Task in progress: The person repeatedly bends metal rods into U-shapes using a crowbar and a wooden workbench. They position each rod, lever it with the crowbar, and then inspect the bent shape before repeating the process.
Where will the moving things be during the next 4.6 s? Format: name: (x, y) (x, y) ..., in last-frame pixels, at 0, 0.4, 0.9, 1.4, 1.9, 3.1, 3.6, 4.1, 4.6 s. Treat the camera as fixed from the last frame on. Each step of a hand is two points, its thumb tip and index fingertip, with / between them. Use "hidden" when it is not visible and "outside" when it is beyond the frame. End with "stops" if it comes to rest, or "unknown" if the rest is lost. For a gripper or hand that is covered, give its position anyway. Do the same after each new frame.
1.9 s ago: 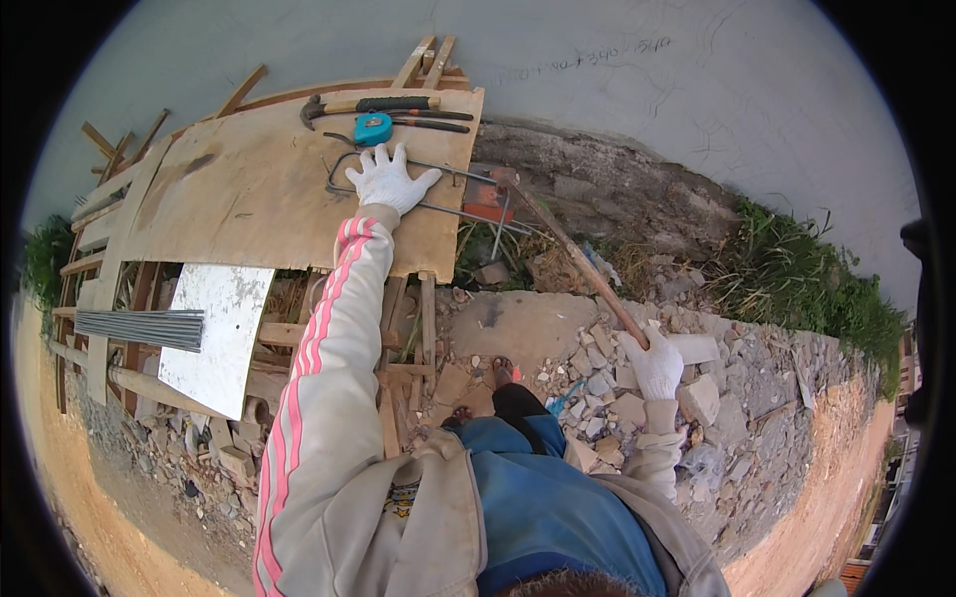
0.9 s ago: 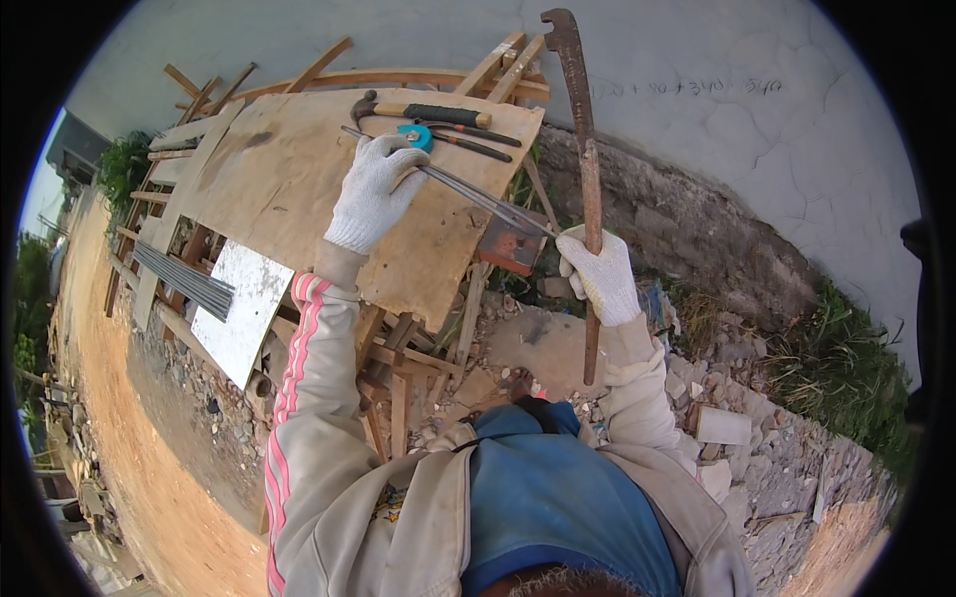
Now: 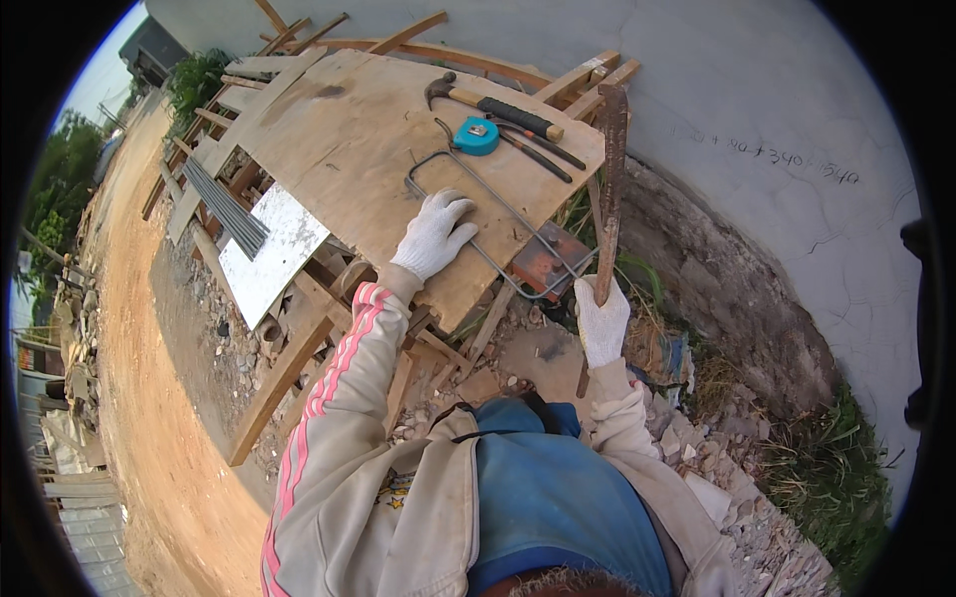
rusty long bending bar (crowbar): (609, 224) (600, 222) (649, 337) (660, 316) (676, 280) (659, 284) (660, 311) (633, 396) (627, 389)
left hand: (475, 230)/(468, 207) (516, 215)/(469, 167) (526, 214)/(471, 165) (521, 214)/(466, 168) (512, 213)/(462, 167) (510, 215)/(461, 166) (517, 210)/(465, 163) (530, 207)/(476, 160) (530, 205)/(475, 156)
right hand: (579, 282)/(583, 284) (585, 284)/(593, 284) (645, 395)/(653, 394) (689, 350)/(702, 357) (688, 290)/(709, 285) (731, 300)/(749, 293) (727, 356)/(755, 358) (633, 467)/(648, 486) (649, 526)/(645, 533)

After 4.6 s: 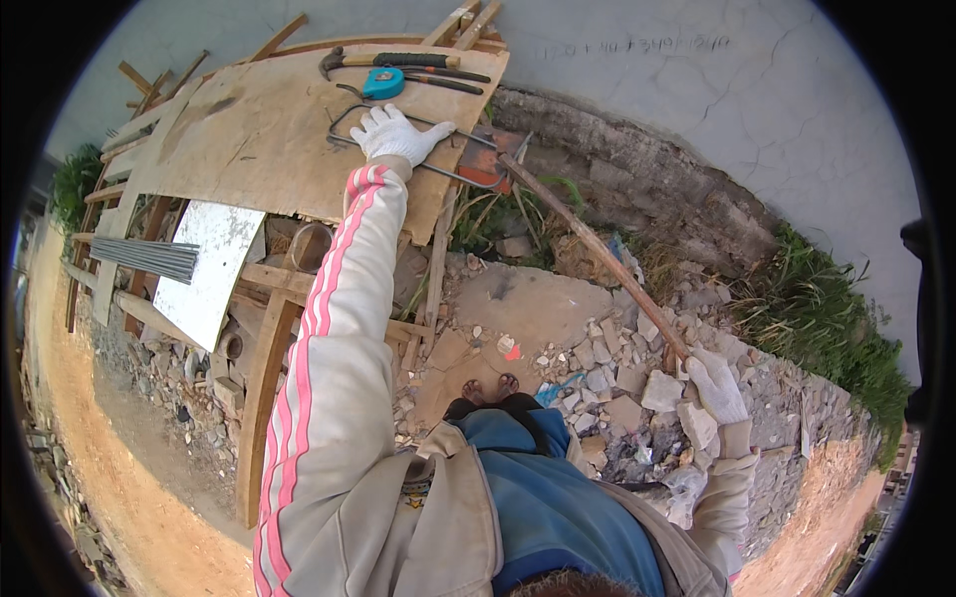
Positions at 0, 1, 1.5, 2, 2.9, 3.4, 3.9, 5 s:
rusty long bending bar (crowbar): (603, 252) (581, 294) (548, 309) (504, 303) (526, 312) (531, 309) (531, 307) (703, 174)
bent rectangular steel rod loop: (417, 145) (427, 141) (428, 141) (427, 140) (428, 142) (422, 141) (421, 141) (508, 102)
left hand: (450, 127)/(384, 105) (459, 128)/(398, 102) (462, 128)/(402, 101) (464, 126)/(404, 99) (460, 128)/(401, 104) (464, 137)/(440, 116) (508, 194)/(495, 168) (557, 73)/(540, 64)
right hand: (689, 362)/(688, 375) (613, 442)/(612, 456) (556, 470)/(543, 484) (473, 469)/(461, 484) (532, 477)/(519, 493) (538, 472)/(524, 487) (523, 459)/(502, 468) (646, 244)/(650, 237)

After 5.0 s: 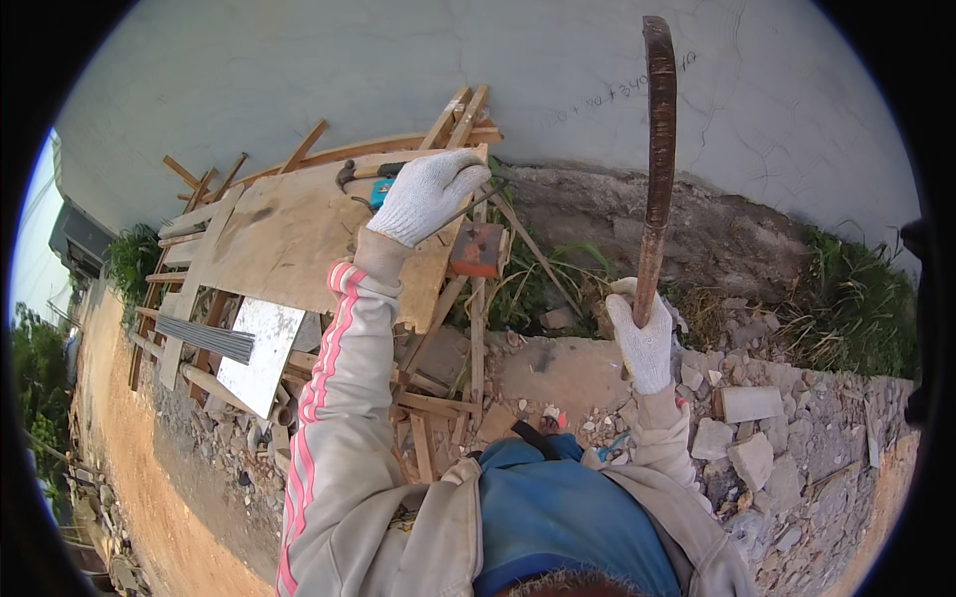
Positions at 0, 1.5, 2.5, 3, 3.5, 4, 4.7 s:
rusty long bending bar (crowbar): (656, 216) (469, 181) (524, 173) (523, 195) (513, 224) (522, 244) (515, 260)
bent rectangular steel rod loop: (456, 209) (439, 311) (466, 302) (464, 303) (446, 323) (430, 317) (415, 273)
left hand: (485, 174)/(478, 166) (389, 362)/(398, 363) (458, 394)/(421, 362) (441, 393)/(401, 356) (373, 377)/(380, 378) (345, 354)/(348, 351) (333, 269)/(324, 262)
right hand: (611, 302)/(618, 294) (491, 232)/(512, 229) (518, 229)/(508, 209) (526, 234)/(516, 231) (502, 241)/(500, 245) (502, 252)/(506, 254) (498, 263)/(503, 267)

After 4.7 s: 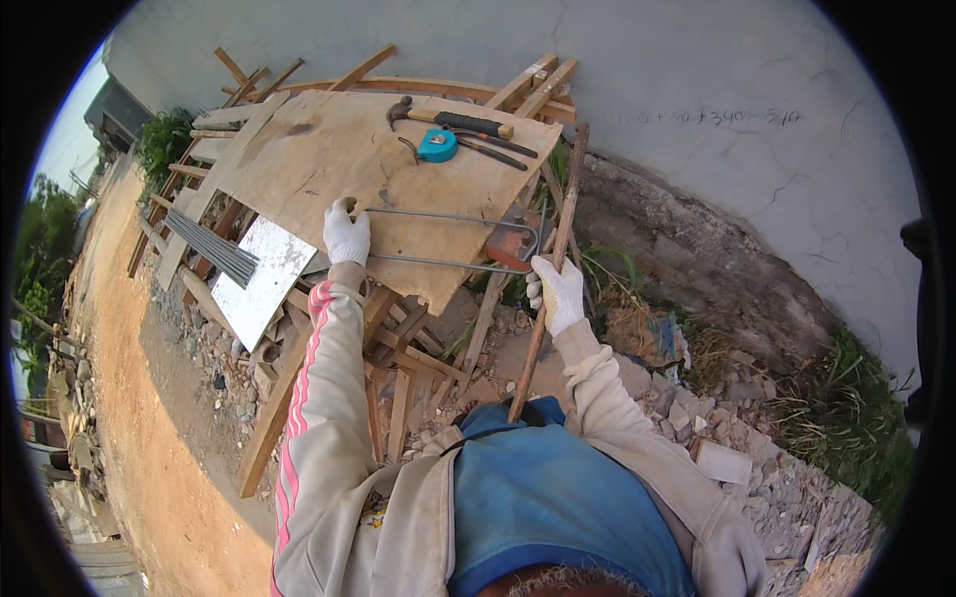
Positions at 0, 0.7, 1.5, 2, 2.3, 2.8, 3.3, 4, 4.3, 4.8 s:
rusty long bending bar (crowbar): (556, 261) (548, 298) (551, 287) (585, 316) (576, 334) (566, 342) (569, 356) (556, 381) (544, 394) (496, 408)
bent rectangular steel rod loop: (445, 240) (461, 227) (465, 220) (459, 212) (459, 213) (461, 211) (458, 210) (460, 208) stops
left hand: (358, 210)/(351, 200) (381, 176)/(379, 160) (393, 174)/(380, 162) (525, 278)/(511, 258) (527, 274)/(514, 255) (531, 272)/(519, 253) (531, 276)/(524, 257) (530, 276)/(523, 255) (530, 274)/(525, 248) (531, 269)/(527, 243)
right hand: (536, 258)/(540, 264) (544, 270)/(546, 277) (540, 269)/(541, 280) (574, 364)/(583, 365) (567, 387)/(571, 391) (560, 390)/(565, 402) (563, 402)/(564, 418) (544, 398)/(553, 417) (529, 389)/(538, 410) (490, 381)/(497, 396)

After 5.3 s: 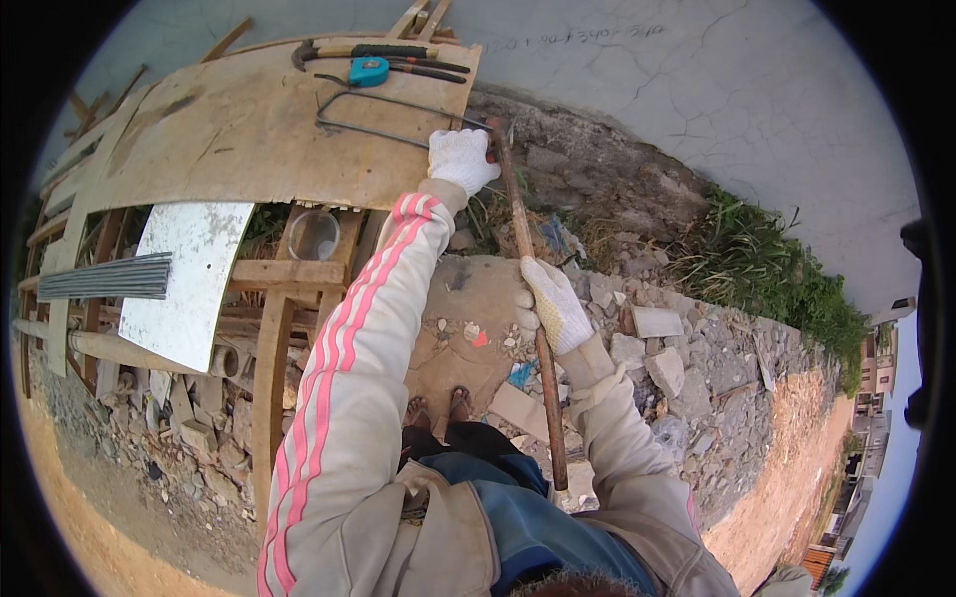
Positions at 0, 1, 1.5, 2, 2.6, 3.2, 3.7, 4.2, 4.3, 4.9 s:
rusty long bending bar (crowbar): (533, 291) (512, 290) (468, 297) (478, 294) (640, 297) (588, 393) (554, 307) (552, 226) (554, 218) (524, 143)
left hand: (497, 166)/(484, 147) (531, 448)/(533, 464) (454, 445)/(455, 466) (471, 441)/(476, 457) (533, 421)/(525, 411) (508, 208)/(496, 198) (504, 168)/(480, 151) (511, 153)/(484, 155) (512, 154)/(483, 157) (518, 166)/(494, 161)
right hand: (525, 259)/(525, 279) (499, 261)/(503, 278) (460, 252)/(465, 269) (468, 248)/(469, 266) (615, 342)/(624, 339) (581, 410)/(581, 398) (541, 325)/(541, 327) (536, 223)/(539, 228) (535, 196)/(537, 206) (502, 127)/(498, 133)

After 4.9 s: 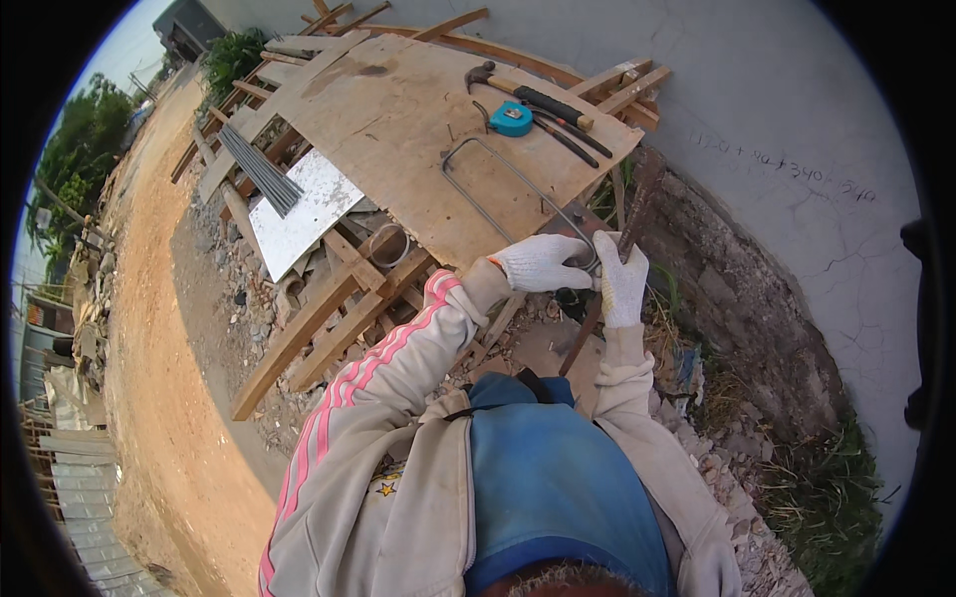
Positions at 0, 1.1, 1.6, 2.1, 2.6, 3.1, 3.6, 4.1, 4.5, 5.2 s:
rusty long bending bar (crowbar): (618, 261) (638, 232) (661, 229) (696, 274) (706, 287) (724, 272) (628, 223) (613, 222) (617, 224) (607, 223)
bent rectangular steel rod loop: (518, 201) (543, 218) (580, 200) (575, 189) (573, 207) (577, 194) (506, 297) (496, 295) (500, 293) (506, 294)
left hand: (588, 282)/(580, 264) (556, 248)/(558, 221) (629, 206)/(634, 176) (665, 249)/(656, 241) (655, 267)/(648, 242) (487, 188)/(480, 178) (437, 318)/(433, 314) (414, 331)/(422, 337) (412, 326)/(420, 337) (410, 318)/(420, 328)
right hand: (600, 234)/(600, 237) (615, 251)/(623, 245) (646, 249)/(651, 227) (666, 260)/(658, 255) (678, 269)/(671, 261) (699, 251)/(693, 243) (605, 233)/(608, 241) (594, 233)/(597, 239) (594, 238)/(599, 244) (594, 245)/(607, 250)

